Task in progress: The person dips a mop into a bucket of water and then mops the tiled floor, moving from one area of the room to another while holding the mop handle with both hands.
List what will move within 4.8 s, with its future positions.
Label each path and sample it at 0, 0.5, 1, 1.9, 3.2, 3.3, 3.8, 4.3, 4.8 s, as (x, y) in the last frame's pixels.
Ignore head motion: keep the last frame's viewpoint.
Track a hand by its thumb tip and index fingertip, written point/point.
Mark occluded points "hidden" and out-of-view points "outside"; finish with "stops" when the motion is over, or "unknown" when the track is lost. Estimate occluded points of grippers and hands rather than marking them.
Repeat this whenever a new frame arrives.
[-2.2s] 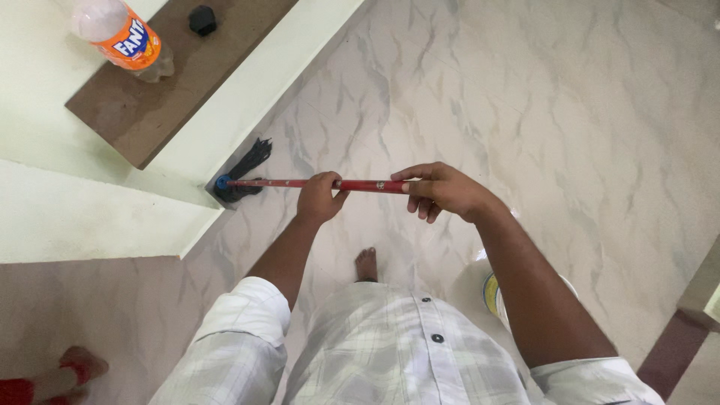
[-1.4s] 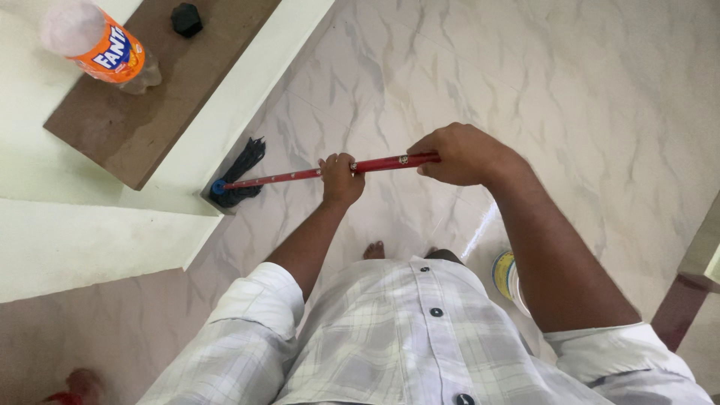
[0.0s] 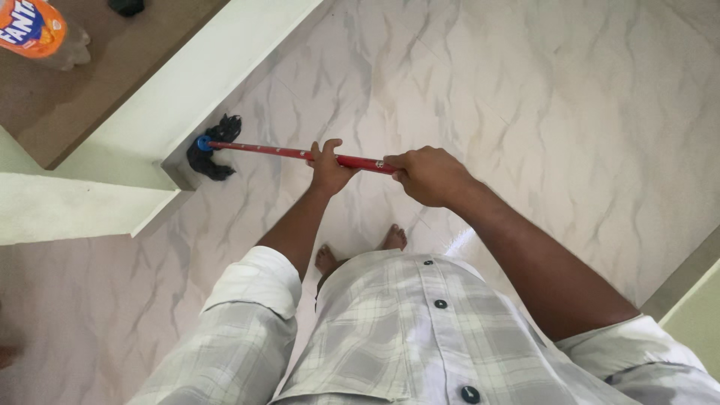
red-handled mop: (292, 153) (300, 134) (303, 103) (310, 78) (321, 69) (322, 69) (332, 66) (338, 56) (340, 29)
left hand: (362, 168)/(339, 144) (375, 153)/(351, 127) (378, 126)/(357, 99) (387, 108)/(367, 83) (397, 102)/(381, 72) (398, 101)/(381, 72) (403, 101)/(388, 70) (403, 99)/(392, 66) (406, 71)/(394, 39)
right hand: (398, 174)/(385, 165) (409, 156)/(399, 145) (410, 109)/(402, 107) (419, 85)/(414, 77) (445, 94)/(425, 76) (443, 94)/(424, 77) (447, 99)/(428, 81) (444, 100)/(428, 82) (451, 61)/(436, 47)

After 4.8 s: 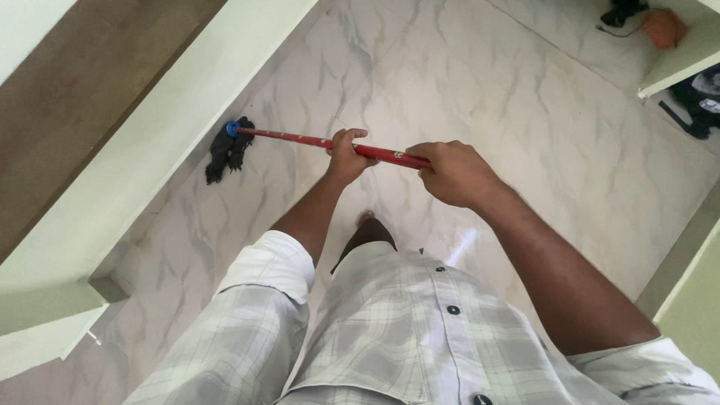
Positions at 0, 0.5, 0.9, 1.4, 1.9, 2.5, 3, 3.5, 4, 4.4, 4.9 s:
red-handled mop: (317, 142) (324, 114) (311, 108) (301, 106) (316, 95) (341, 84) (356, 85) (360, 82) (357, 81) (350, 78) (340, 66)
left hand: (379, 162)/(364, 136) (387, 138)/(371, 113) (379, 135)/(364, 110) (373, 133)/(358, 108) (382, 123)/(368, 96) (405, 113)/(389, 85) (418, 111)/(400, 82) (421, 109)/(404, 81) (421, 107)/(404, 79) (419, 101)/(401, 74) (411, 94)/(393, 65)
right hand: (427, 171)/(410, 157) (434, 137)/(420, 122) (417, 129)/(404, 114) (406, 128)/(398, 112) (423, 113)/(410, 97) (461, 99)/(446, 86) (480, 97)/(464, 82) (487, 100)/(469, 83) (487, 96)/(469, 79) (483, 85)/(467, 69) (468, 79)/(454, 62)

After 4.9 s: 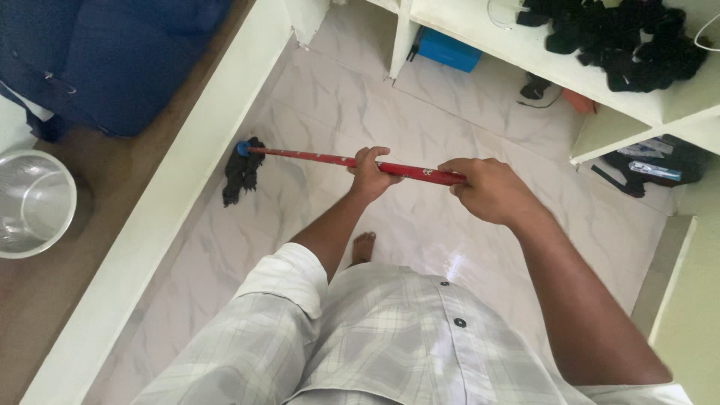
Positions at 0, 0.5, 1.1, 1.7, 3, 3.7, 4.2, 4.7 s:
red-handled mop: (338, 160) (329, 151) (330, 143) (333, 131) (358, 116) (342, 78) (332, 46) (328, 44)
left hand: (404, 179)/(387, 153) (396, 176)/(381, 148) (392, 176)/(382, 147) (384, 173)/(380, 143) (415, 158)/(401, 126) (395, 134)/(380, 115) (357, 97)/(353, 69) (353, 104)/(350, 80)
right hand: (456, 190)/(444, 172) (440, 189)/(429, 171) (430, 193)/(420, 172) (415, 191)/(410, 172) (442, 172)/(438, 171) (370, 146)/(368, 136) (348, 114)/(345, 86) (321, 109)/(331, 97)

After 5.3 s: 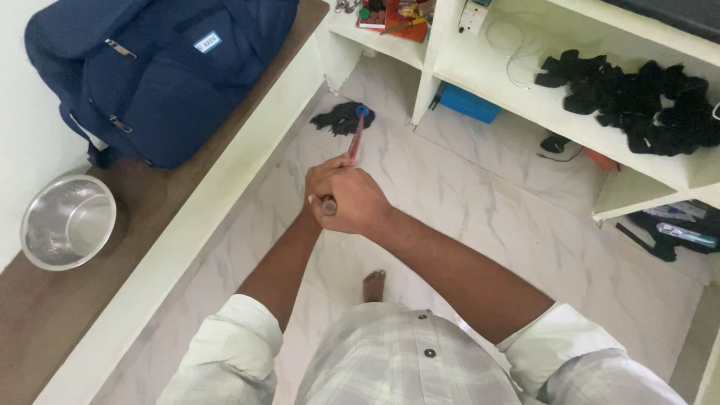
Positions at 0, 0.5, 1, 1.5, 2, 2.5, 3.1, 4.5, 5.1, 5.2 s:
red-handled mop: (353, 150) (367, 157) (366, 174) (352, 178) (347, 189) (368, 202) (398, 214) (458, 237) (493, 254) (501, 259)
left hand: (350, 189)/(352, 167) (311, 170)/(336, 164) (354, 189)/(358, 182) (320, 207)/(323, 193) (300, 201)/(305, 190) (316, 211)/(325, 202) (336, 212)/(349, 206) (389, 206)/(379, 210) (432, 225)/(420, 228) (442, 229)/(428, 233)
right hand: (318, 201)/(323, 203) (292, 192)/(301, 191) (358, 161)/(347, 173) (332, 173)/(335, 179) (327, 181)/(333, 191) (347, 196)/(353, 204) (361, 217)/(377, 216) (425, 241)/(436, 238) (451, 258)/(465, 251) (458, 262)/(471, 256)

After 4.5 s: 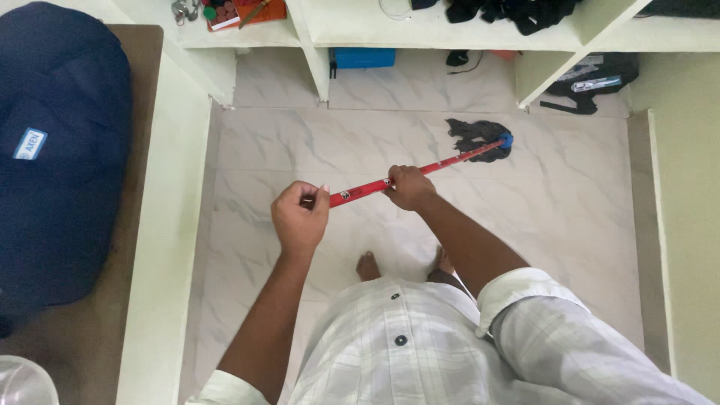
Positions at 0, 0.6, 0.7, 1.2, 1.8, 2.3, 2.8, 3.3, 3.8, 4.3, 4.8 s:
red-handled mop: (411, 175) (452, 174) (460, 174) (508, 173) (556, 177) (571, 181) (548, 175) (504, 172) (429, 161) (382, 160) (401, 164)
left hand: (325, 185)/(316, 195) (377, 182)/(367, 191) (388, 181)/(377, 191) (447, 176)/(433, 187) (506, 181)/(491, 186) (520, 182)/(509, 182) (489, 179)/(479, 175) (427, 168)/(416, 167) (321, 126)/(311, 135) (225, 103)/(224, 121) (264, 98)/(262, 114)
right hand: (385, 191)/(394, 183) (417, 194)/(427, 180) (426, 194)/(435, 181) (463, 193)/(474, 180) (506, 193)/(518, 182) (518, 194)/(531, 185) (498, 190)/(510, 180) (458, 185)/(463, 174) (387, 171)/(391, 164) (339, 171)/(341, 159) (356, 187)/(365, 157)

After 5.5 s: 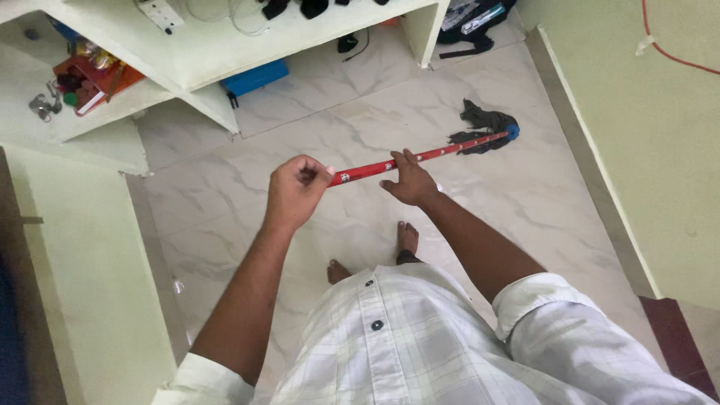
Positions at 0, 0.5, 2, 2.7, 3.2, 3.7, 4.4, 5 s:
red-handled mop: (421, 158) (455, 146) (406, 138) (320, 129) (242, 135) (199, 167) (271, 136) (292, 165)
left hand: (331, 169)/(324, 174) (392, 170)/(378, 176) (304, 148)/(295, 184) (197, 20)/(188, 94) outside/(1, 38) outside (291, 128)/(286, 136) (325, 151)/(315, 163)
right hand: (382, 185)/(396, 151) (414, 172)/(428, 149) (359, 162)/(375, 150) (286, 136)/(316, 132) (218, 143)/(259, 146) (190, 157)/(222, 167) outside outside/(311, 25)

